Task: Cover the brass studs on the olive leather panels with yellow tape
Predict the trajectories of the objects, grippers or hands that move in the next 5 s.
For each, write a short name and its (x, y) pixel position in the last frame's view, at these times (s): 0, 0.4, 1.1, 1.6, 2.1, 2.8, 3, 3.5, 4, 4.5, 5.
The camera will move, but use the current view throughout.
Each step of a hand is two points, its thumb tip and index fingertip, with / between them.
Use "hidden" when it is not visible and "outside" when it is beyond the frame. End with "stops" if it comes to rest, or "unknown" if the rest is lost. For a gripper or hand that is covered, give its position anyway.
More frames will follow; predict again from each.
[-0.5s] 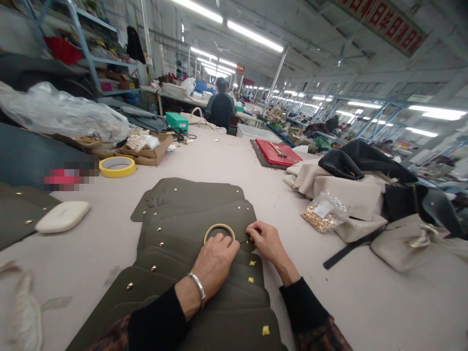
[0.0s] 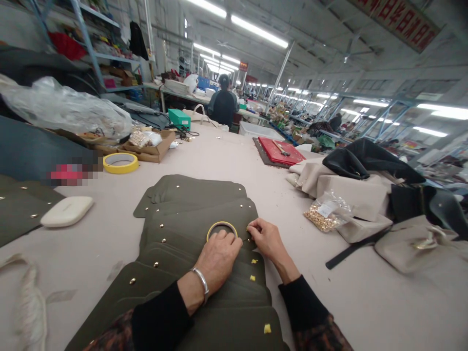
thin yellow tape roll: (222, 234) (223, 233) (227, 233) (228, 235) (236, 243) (234, 244) (232, 237) (225, 236) (225, 235) (222, 235) (226, 237)
left hand: (236, 248)/(236, 251) (237, 247)/(237, 250) (245, 248)/(244, 253) (244, 252)/(246, 254) (247, 255)/(252, 229) (248, 256)/(250, 261) (248, 254)/(247, 259) (239, 251)/(239, 255) (235, 251)/(238, 256) (235, 248)/(237, 252) (240, 248)/(243, 251)
right hand: (250, 227)/(248, 225) (256, 227)/(253, 228) (249, 224)/(253, 219) (260, 260)/(266, 265) (262, 257)/(254, 246) (262, 261)/(255, 265) (256, 254)/(254, 260) (263, 236)/(262, 240) (256, 237)/(254, 240) (258, 240)/(253, 241) (259, 253)/(256, 258)

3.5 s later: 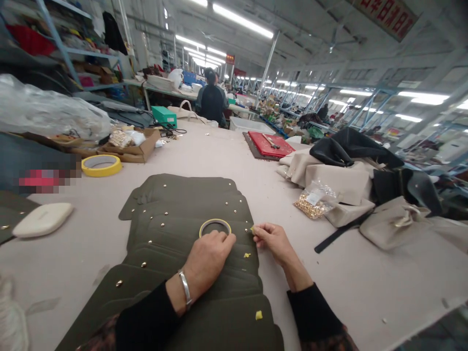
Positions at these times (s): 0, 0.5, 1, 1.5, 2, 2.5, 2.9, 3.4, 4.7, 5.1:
thin yellow tape roll: (215, 231) (216, 230) (212, 230) (216, 231) (221, 237) (228, 237) (222, 231) (211, 228) hidden (228, 228)
left hand: (230, 244)/(230, 248) (225, 245)/(229, 249) (225, 241)/(228, 245) (229, 241)/(233, 244) (234, 247)/(240, 224) (238, 250)/(240, 243) (234, 248)/(233, 251) (224, 240)/(226, 243) unknown
right hand: (253, 228)/(253, 232) (247, 230)/(245, 233) (249, 232)/(244, 234) (250, 244)/(247, 250) (245, 250)/(237, 244) (249, 251)/(243, 254) (246, 236)/(245, 238) (244, 237)/(243, 241) unknown

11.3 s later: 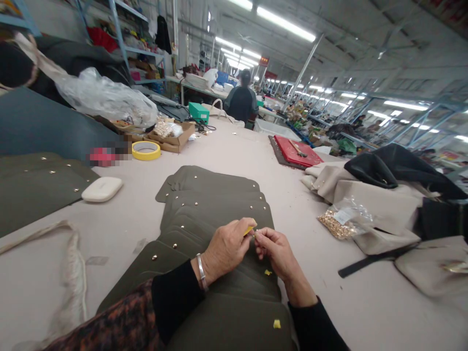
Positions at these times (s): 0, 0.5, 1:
right hand: (257, 235)/(257, 241) (255, 234)/(255, 240) (268, 230)/(266, 236)

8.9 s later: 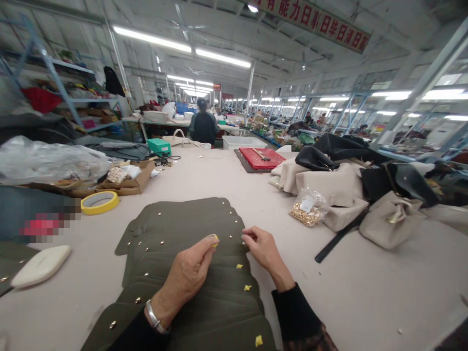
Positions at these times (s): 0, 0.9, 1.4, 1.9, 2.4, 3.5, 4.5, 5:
thin yellow tape roll: (204, 246) (203, 243) (202, 243) (205, 248) (205, 249) (202, 241) (213, 249) (202, 252)
left hand: (213, 249)/(219, 240) (213, 254)/(220, 247) (216, 257)/(220, 261) (218, 265)/(220, 267) (216, 263)/(219, 268) (212, 250)/(219, 246) (218, 257)/(226, 239) (215, 253)/(217, 260)
right hand: (245, 239)/(242, 236) (228, 253)/(222, 257) (222, 248)/(222, 252) (236, 233)/(237, 239) (233, 236)/(231, 241) (233, 240)/(231, 246) (229, 255)/(224, 260) (225, 253)/(222, 255)

